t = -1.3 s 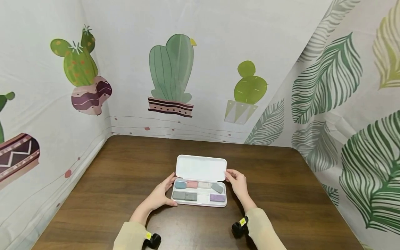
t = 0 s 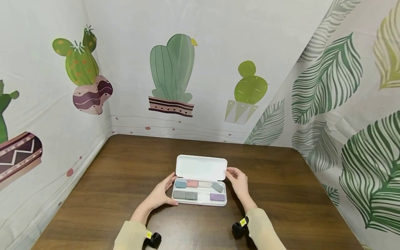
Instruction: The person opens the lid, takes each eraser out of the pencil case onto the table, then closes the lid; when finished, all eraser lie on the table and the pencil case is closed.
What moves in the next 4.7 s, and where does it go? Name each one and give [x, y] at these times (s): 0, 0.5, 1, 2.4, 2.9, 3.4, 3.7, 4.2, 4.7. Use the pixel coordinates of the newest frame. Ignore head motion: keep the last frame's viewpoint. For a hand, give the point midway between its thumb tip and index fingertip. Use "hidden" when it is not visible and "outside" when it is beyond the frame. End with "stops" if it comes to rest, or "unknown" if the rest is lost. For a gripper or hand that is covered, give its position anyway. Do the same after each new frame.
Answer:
right hand: [227, 171] [219, 171] [193, 181] [179, 187] stops

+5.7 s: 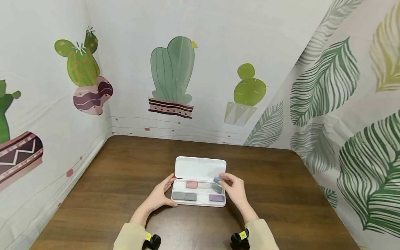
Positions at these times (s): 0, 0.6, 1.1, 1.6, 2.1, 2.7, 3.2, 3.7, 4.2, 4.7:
blue eraser: [218, 180] [232, 188] stops
right hand: [219, 179] [233, 186] [231, 186] [231, 185] [231, 184] [230, 183] [210, 180] [193, 187] [190, 189] [189, 188]

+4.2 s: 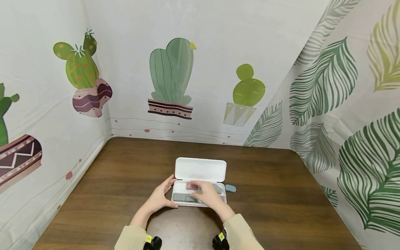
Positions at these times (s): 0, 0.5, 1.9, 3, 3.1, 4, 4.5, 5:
pink eraser: [191, 186] [190, 189] [190, 190] [191, 191] [191, 191] [193, 188] [210, 183] [238, 185]
right hand: [190, 190] [189, 189] [190, 191] [190, 191] [190, 191] [193, 187] [211, 182] [239, 184]

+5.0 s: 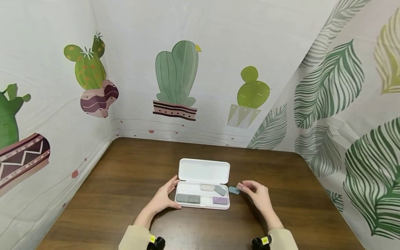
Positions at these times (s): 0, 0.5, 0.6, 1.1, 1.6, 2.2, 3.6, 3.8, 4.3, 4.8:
pink eraser: [241, 187] [246, 194] [246, 194] [245, 193] [245, 193] hidden [246, 194] stops
right hand: [242, 186] [247, 191] [247, 191] [246, 190] [246, 190] [228, 185] [206, 193] stops

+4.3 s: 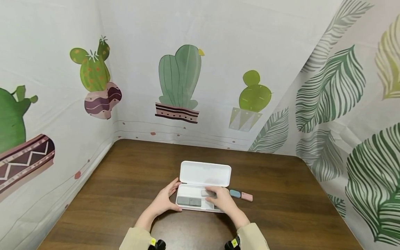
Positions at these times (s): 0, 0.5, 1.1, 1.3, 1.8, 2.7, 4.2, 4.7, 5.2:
white eraser: [207, 193] [207, 195] [207, 195] [207, 195] [207, 195] [209, 195] [260, 198] stops
right hand: [206, 194] [206, 195] [207, 196] [207, 196] [208, 196] [211, 193] [264, 196] stops

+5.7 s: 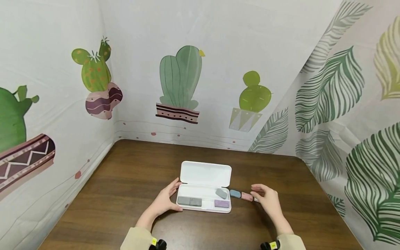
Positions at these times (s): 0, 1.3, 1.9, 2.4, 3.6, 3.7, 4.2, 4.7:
gray-green rounded eraser: [221, 193] [219, 194] [217, 195] [216, 196] [216, 196] [216, 196] [225, 190] [238, 200]
right hand: [252, 191] [219, 195] [217, 196] [216, 196] [217, 196] [217, 196] [228, 190] [241, 197]

